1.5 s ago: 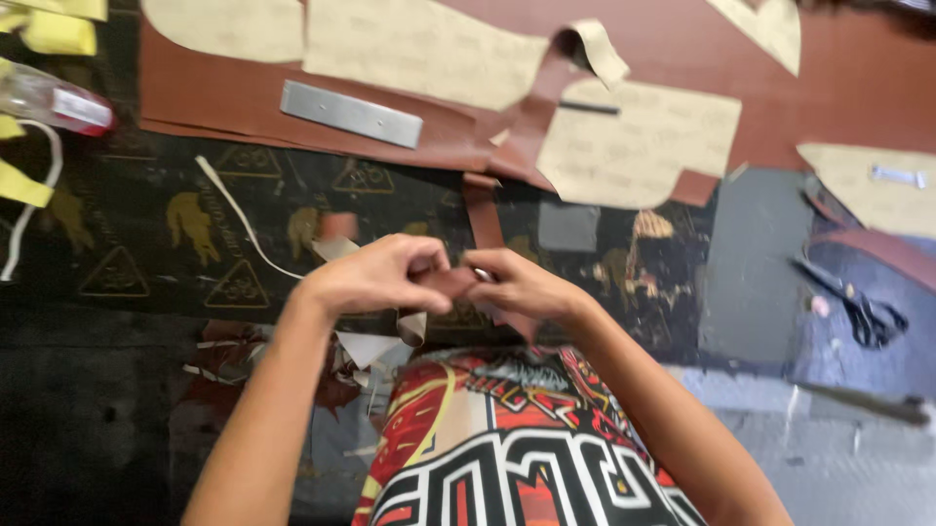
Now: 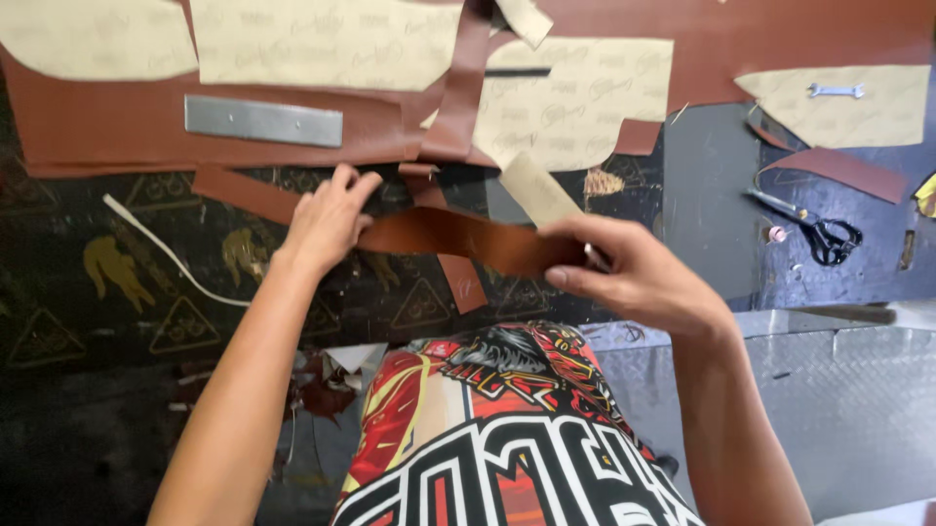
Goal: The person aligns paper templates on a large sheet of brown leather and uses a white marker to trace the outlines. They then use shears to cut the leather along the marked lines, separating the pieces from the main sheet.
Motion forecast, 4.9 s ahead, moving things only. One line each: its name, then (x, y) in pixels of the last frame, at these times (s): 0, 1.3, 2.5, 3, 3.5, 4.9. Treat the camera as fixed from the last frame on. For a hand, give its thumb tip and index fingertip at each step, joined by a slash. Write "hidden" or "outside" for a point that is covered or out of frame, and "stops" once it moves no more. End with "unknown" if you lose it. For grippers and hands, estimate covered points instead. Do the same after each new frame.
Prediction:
white marker: (597, 257) (449, 353) outside hidden hidden (400, 76)
black pen with pink tip: (518, 72) (518, 72) (518, 72) (535, 245) (534, 33) outside
brown leather strip with beige backing: (468, 241) (480, 159) outside outside stops
long brown leather strip: (456, 117) (497, 144) outside outside stops
left hand: (366, 225)/(373, 184) (475, 182)/(460, 120) outside (264, 131)/(222, 105) (269, 142)/(201, 131) (263, 144)/(202, 141)
right hand: (548, 278)/(535, 246) (455, 366)/(445, 346) (546, 20)/outside (543, 250)/(548, 229) (534, 51)/(546, 39) (410, 91)/(420, 82)

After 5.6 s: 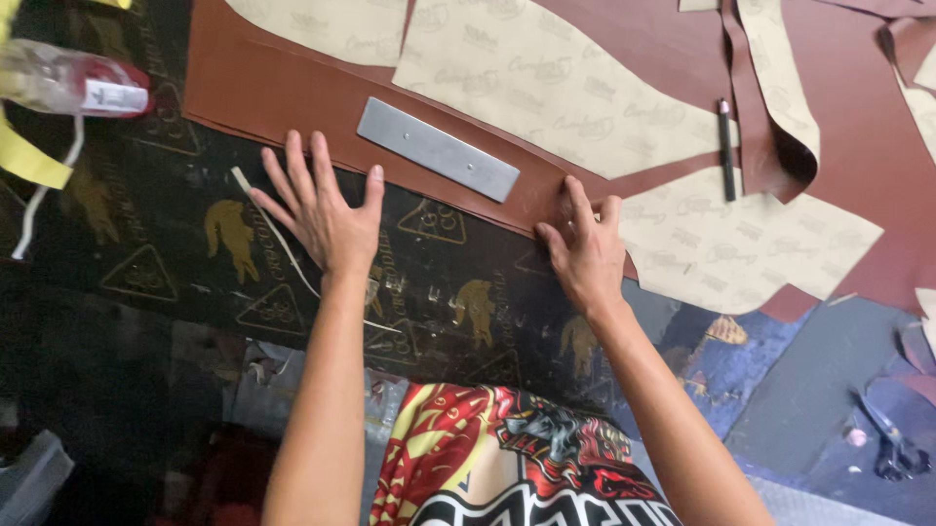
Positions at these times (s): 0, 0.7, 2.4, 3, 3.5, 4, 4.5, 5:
large black shears: (888, 435) (888, 435) (888, 435) (860, 440) (839, 443) (585, 407) (525, 365) (529, 358)
white marker: (597, 215) (597, 214) (695, 341) stops
left hand: (377, 168)/(315, 132) (469, 193)/(412, 140) (510, 249)/(515, 205) (481, 323)/(483, 288) (477, 314)/(476, 283) (526, 255)/(538, 232) (515, 264)/(524, 235) (521, 267)/(530, 237)
right hand: (540, 230)/(570, 178) (537, 242)/(572, 192) (852, 413)/(885, 410) unknown

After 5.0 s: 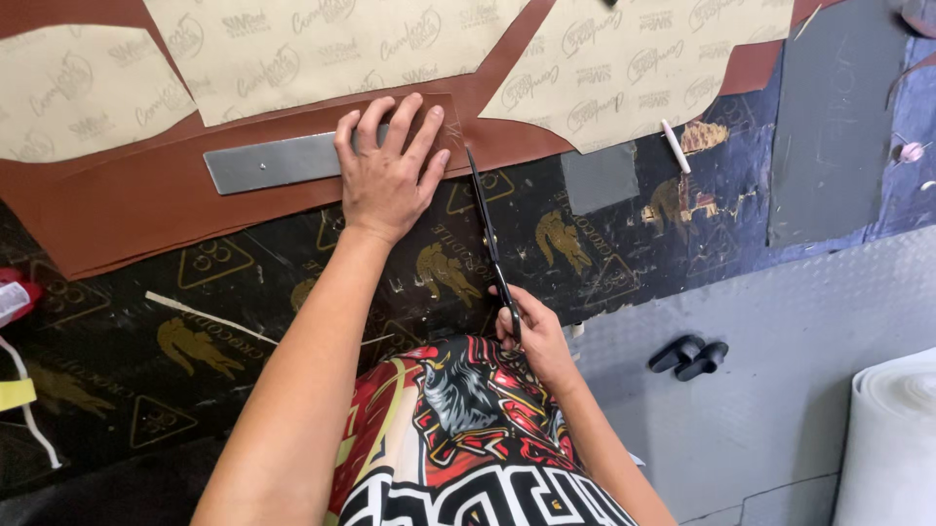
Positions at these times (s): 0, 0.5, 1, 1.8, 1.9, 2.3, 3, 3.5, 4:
large black shears: (493, 248) (491, 231) (494, 205) (570, 183) (573, 169) (530, 163) (523, 162) (498, 160) (462, 165)
thin leather edge trimming: hidden hidden hidden hidden hidden (425, 169) (414, 167) (415, 167) (405, 177)
left hand: (443, 151)/(435, 110) (441, 149)/(443, 111) (442, 148)/(442, 108) (387, 133)/(389, 103) (355, 156)/(351, 133) (436, 193)/(447, 181) (420, 177)/(436, 175) (421, 173)/(435, 179) (421, 183)/(435, 189)
right hand: (500, 311)/(492, 289) (498, 299)/(490, 277) (505, 275)/(495, 255) (643, 215)/(611, 200) (643, 196)/(611, 184) (608, 186)/(579, 163) (596, 188)/(575, 163) (570, 187)/(554, 162) (535, 189)/(519, 161)

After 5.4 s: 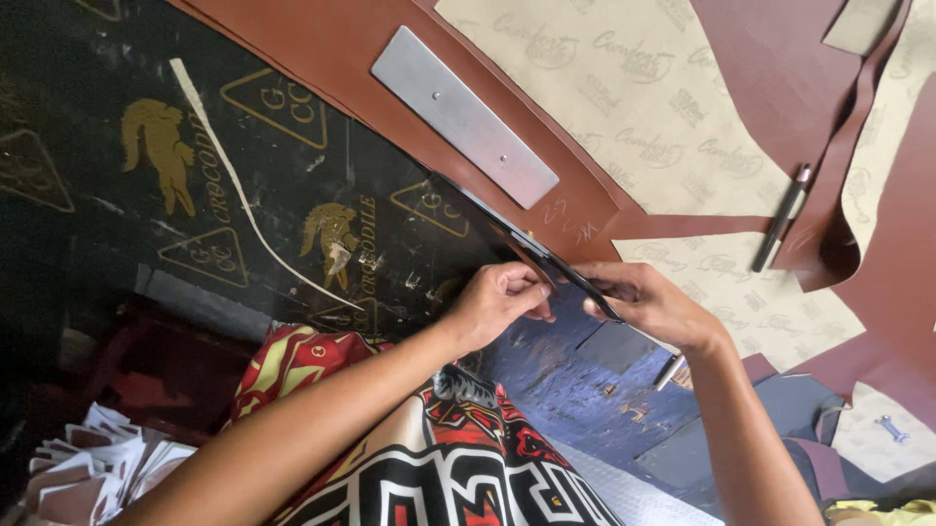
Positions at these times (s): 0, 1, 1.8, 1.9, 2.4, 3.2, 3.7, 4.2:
large black shears: (526, 245) (500, 231) (482, 229) (483, 228) (466, 210) (436, 195) (418, 187) (393, 175)
thin leather edge trimming: (512, 251) (521, 269) (513, 269) (516, 271) (506, 264) (500, 273) (495, 273) (475, 278)
left hand: (546, 289)/(552, 291) (554, 318)/(558, 322) (559, 334)/(566, 330) (561, 335)/(569, 329) (563, 342)/(561, 347) (571, 360)/(571, 360) (583, 363)/(584, 362) (580, 370)/(582, 370)
right hand: (584, 309)/(563, 274) (559, 297)/(538, 263) (541, 289)/(520, 258) (541, 288)/(518, 255) (527, 275)/(502, 242) (493, 256)/(477, 227) (476, 249)/(464, 217) (453, 237)/(442, 205)

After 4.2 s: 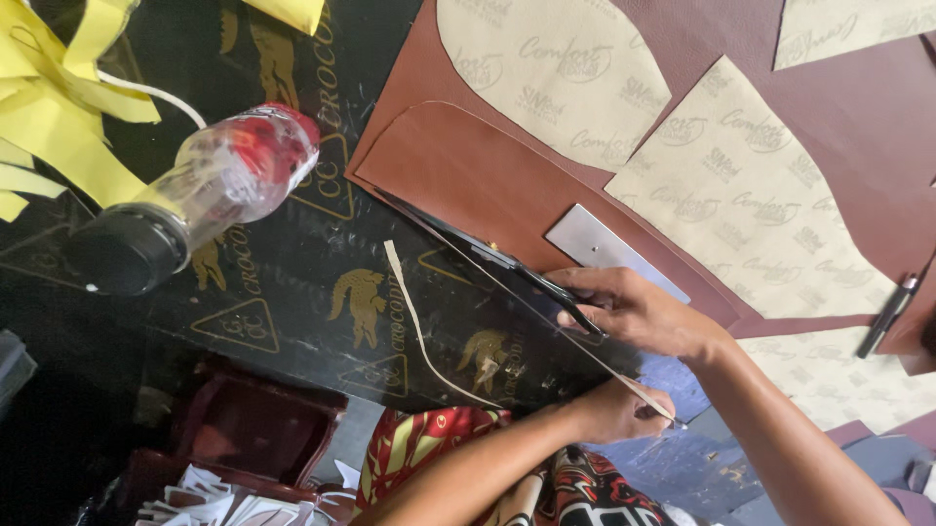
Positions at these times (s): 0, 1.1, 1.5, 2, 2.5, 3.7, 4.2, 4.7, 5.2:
large black shears: (497, 257) (700, 303) (678, 408) (748, 449) (769, 417) (740, 431) (730, 420) (646, 410) (683, 398)
short black and silver pen: hidden hidden hidden (670, 400) (811, 336) hidden outside stops
thin leather edge trimming: (541, 319) (573, 325) (556, 312) stops
left hand: (666, 423)/(666, 422) (522, 382)/(509, 377) (609, 422)/(621, 406) (655, 408)/(651, 390) (814, 363)/(819, 349) (823, 348)/(829, 345) unknown
right hand: (561, 319)/(541, 281) (740, 395)/(711, 355) (664, 467)/(640, 438) (710, 470)/(707, 452) (719, 441)/(738, 438) (704, 463)/(706, 452) (692, 458)/(688, 440) (640, 434)/(634, 409) (663, 451)/(650, 424)

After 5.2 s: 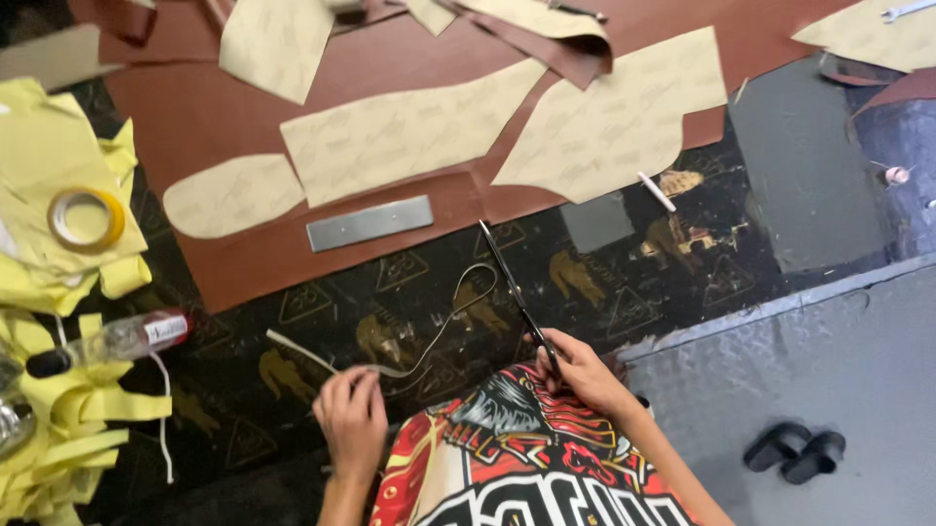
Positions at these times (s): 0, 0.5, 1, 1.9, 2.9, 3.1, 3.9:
large black shears: (519, 300) (529, 287) (519, 252) (551, 192) (515, 178) (507, 180) (477, 191)
left hand: (379, 384)/(378, 371) (416, 249)/(408, 232) (453, 249)/(424, 217) (465, 250)/(430, 212) (430, 242)/(395, 214) (413, 255)/(350, 233) (414, 260)/(353, 235)
right hand: (544, 346)/(528, 336) (556, 328)/(542, 327) (557, 282)/(542, 291) (609, 178)/(588, 181) (569, 165)/(547, 167) (563, 166)/(539, 165) (526, 180)/(507, 184)

